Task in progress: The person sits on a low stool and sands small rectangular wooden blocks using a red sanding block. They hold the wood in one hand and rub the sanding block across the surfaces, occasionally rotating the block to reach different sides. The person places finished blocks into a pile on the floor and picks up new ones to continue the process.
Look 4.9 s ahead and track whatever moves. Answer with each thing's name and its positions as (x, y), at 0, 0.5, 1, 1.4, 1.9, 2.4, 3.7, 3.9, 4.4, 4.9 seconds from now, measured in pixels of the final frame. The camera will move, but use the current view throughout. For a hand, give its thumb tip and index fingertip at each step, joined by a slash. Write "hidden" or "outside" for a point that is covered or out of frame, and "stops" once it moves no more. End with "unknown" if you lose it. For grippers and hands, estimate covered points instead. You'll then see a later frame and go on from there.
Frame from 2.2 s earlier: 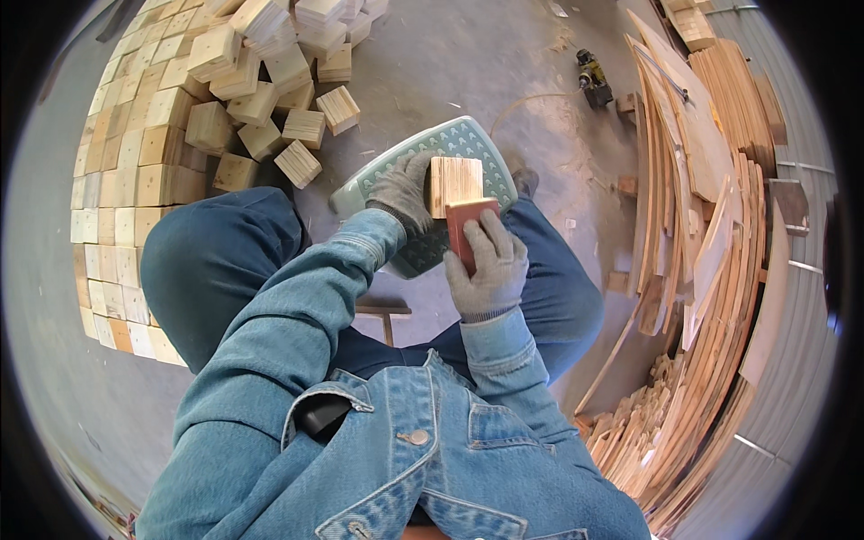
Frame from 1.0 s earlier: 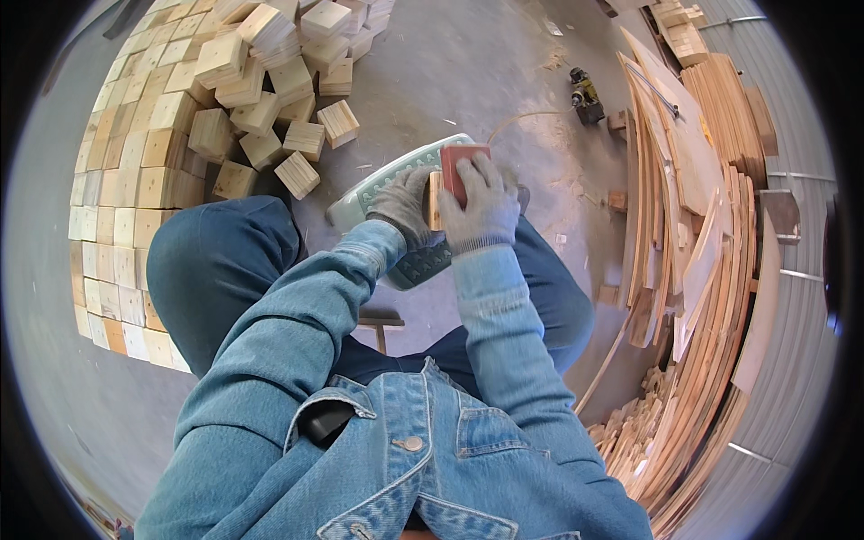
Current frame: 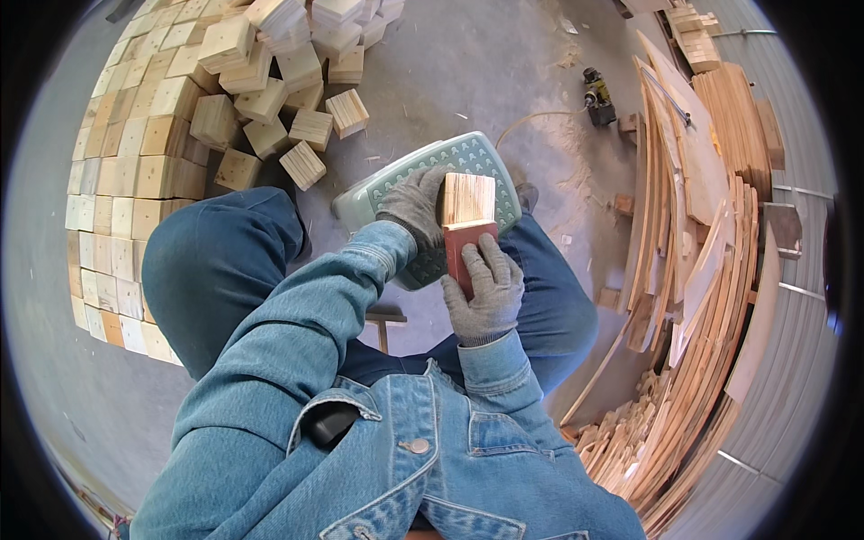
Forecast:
red sanding block: (470, 255) (496, 160) (489, 199) (490, 215) (505, 150) (487, 254) (489, 207) (474, 256) (487, 180) (476, 187)
right hand: (451, 277)/(469, 243) (475, 183)/(497, 155) (474, 218)/(489, 186) (473, 238)/(490, 207) (487, 175)/(504, 148) (467, 278)/(488, 246) (470, 231)/(489, 199) (457, 280)/(473, 250) (470, 206)/(486, 174) (467, 208)/(480, 178)

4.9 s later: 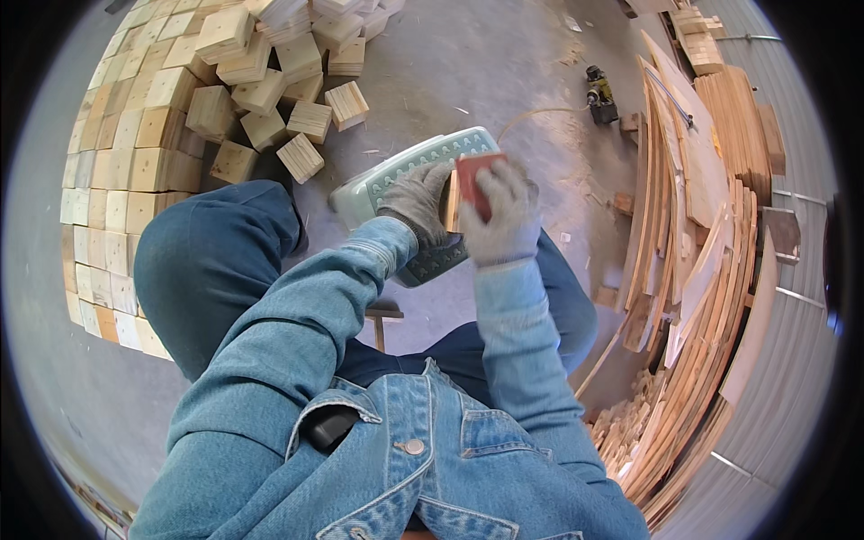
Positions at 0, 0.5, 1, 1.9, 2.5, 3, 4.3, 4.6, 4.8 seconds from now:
red sanding block: (479, 184) (521, 229) (491, 214) (492, 221) (470, 220) (511, 208) (493, 214) stops
small wooden block: (463, 201) (467, 199) (457, 194) (441, 177) (447, 180) (451, 184) (169, 258) (236, 318) (245, 329)
left hand: (457, 228)/(450, 167) (455, 228)/(446, 161) (454, 218)/(433, 174) (422, 214)/(405, 164) (451, 210)/(434, 150) (455, 212)/(443, 159) (192, 293)/(157, 249) (258, 338)/(215, 312) (265, 342)/(220, 325)
right hand: (470, 206)/(484, 175) (515, 226)/(533, 208) (486, 216)/(502, 193) (485, 224)/(502, 201) (456, 253)/(475, 218) (501, 209)/(524, 196) (482, 212)/(500, 194) stops

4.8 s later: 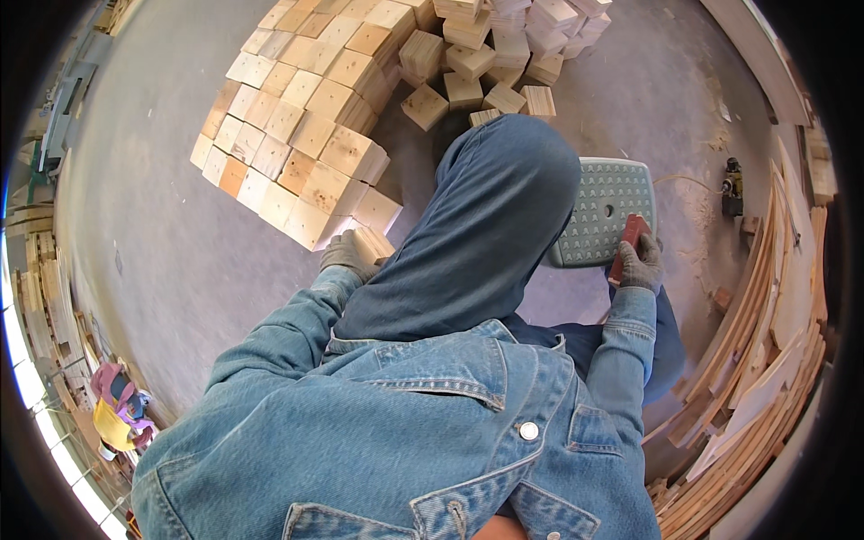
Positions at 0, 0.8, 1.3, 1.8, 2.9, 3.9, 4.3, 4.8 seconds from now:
small wooden block: (371, 246) (366, 242) (361, 241) (359, 241) (360, 238) (356, 242) (354, 243) (377, 209)
left hand: (384, 265)/(347, 232) (375, 263)/(347, 224) (369, 263)/(339, 225) (368, 262)/(337, 228) (366, 258)/(362, 224) (357, 273)/(344, 235) (356, 274)/(342, 234) (388, 231)/(377, 203)

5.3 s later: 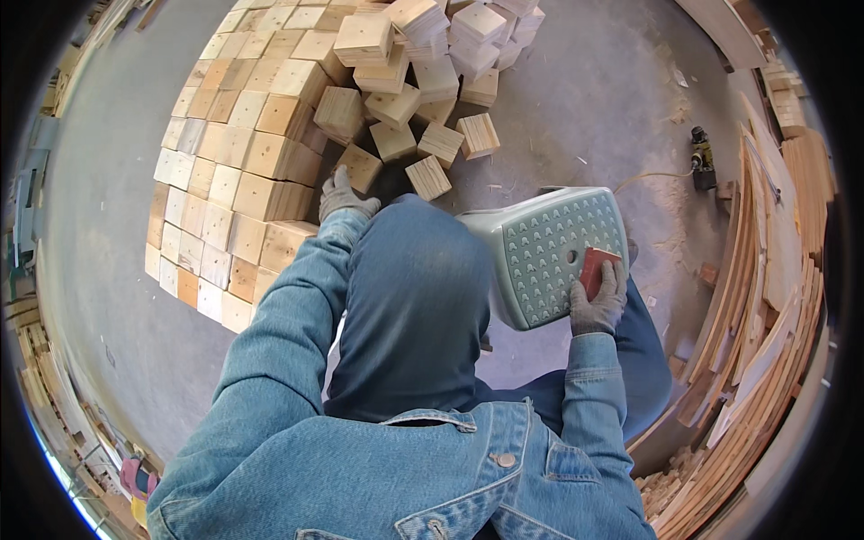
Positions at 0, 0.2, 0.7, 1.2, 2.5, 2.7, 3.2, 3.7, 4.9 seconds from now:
red sanding block: (598, 273) (598, 274) (600, 272) (590, 258) (597, 270) (605, 275) (570, 294) (585, 252) (581, 236)
small wooden block: (356, 169) (357, 166) (356, 174) (338, 151) (556, 250) (555, 245) (563, 248) stops
left hand: (374, 203)/(339, 167) (369, 190)/(334, 153) (366, 184)/(337, 158) (340, 163)/(304, 134) (552, 280)/(538, 224) (527, 280)/(528, 200) (552, 275)/(554, 211) (555, 280)/(555, 220) (561, 278)/(564, 223)
right hand: (577, 288)/(607, 261) (578, 290)/(608, 264) (581, 287)/(611, 262) (570, 271)/(602, 248) (586, 275)/(615, 258) (591, 279)/(623, 259) (548, 321)/(575, 287) (567, 270)/(593, 238) (562, 253)/(584, 220)

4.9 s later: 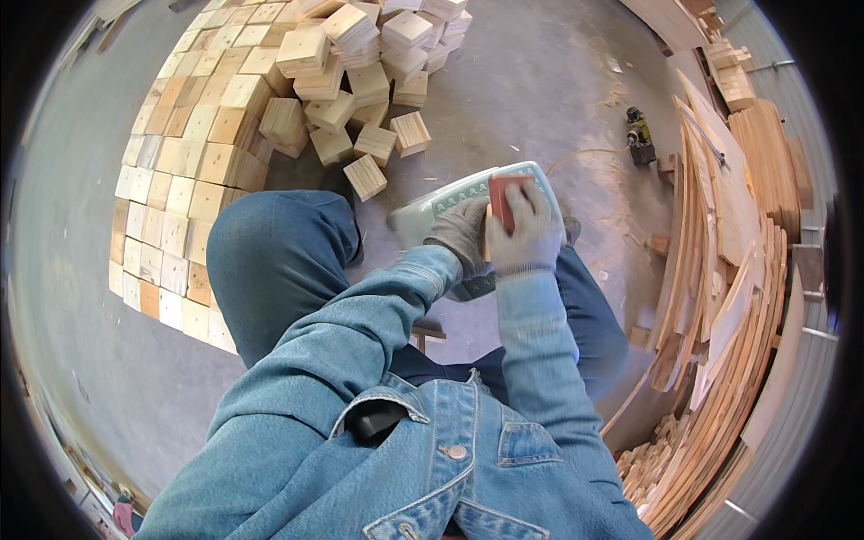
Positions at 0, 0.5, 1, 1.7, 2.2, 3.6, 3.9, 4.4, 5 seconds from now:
red sanding block: (509, 204) (498, 277) (515, 213) (533, 199) (527, 223) (531, 269) (546, 188) (540, 256) (536, 282)
small wooden block: (499, 229) (507, 234) (500, 232) (505, 234) (502, 234) (513, 238) stops
left hand: (499, 252)/(496, 200) (491, 252)/(489, 201) (494, 253)/(490, 203) (497, 258)/(492, 203) (494, 257)/(488, 203) (502, 261)/(496, 208) (499, 262)/(495, 205) (510, 267)/(501, 209) (510, 266)/(498, 208)
right hand: (494, 222)/(510, 189) (481, 305)/(497, 271) (496, 235)/(518, 202) (515, 216)/(533, 185) (514, 240)/(529, 209) (515, 288)/(534, 257) (531, 205)/(549, 179) (523, 276)/(544, 244) (517, 308)/(538, 273)

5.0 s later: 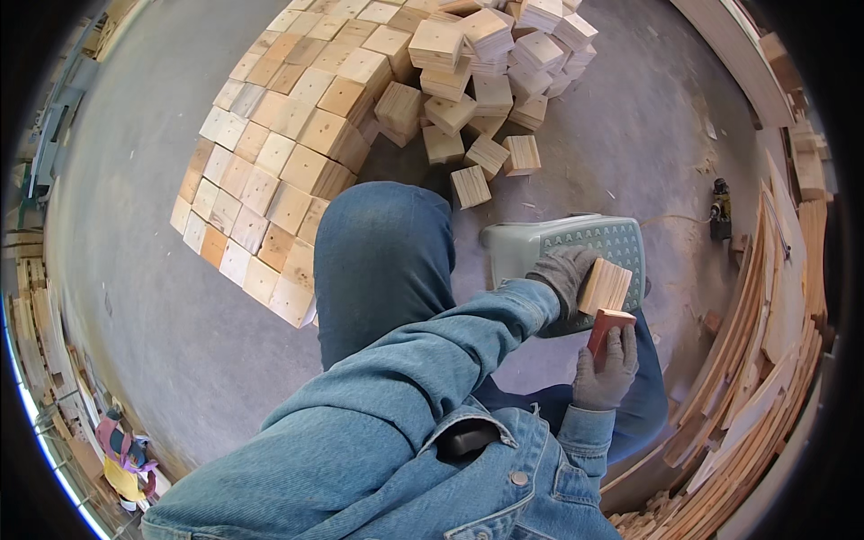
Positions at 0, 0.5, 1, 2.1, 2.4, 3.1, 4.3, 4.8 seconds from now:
red sanding block: (610, 336) (632, 269) (634, 275) (618, 302) (609, 314) (596, 317) (623, 286) (631, 267)
left hand: (591, 315)/(595, 256) (583, 306)/(591, 252) stops
right hand: (586, 356)/(615, 329) (615, 287)/(640, 259) (616, 284)/(639, 262) (597, 316)/(624, 292) (588, 331)/(615, 307) (576, 336)/(602, 310) (602, 300)/(628, 274) (614, 281)/(636, 258)

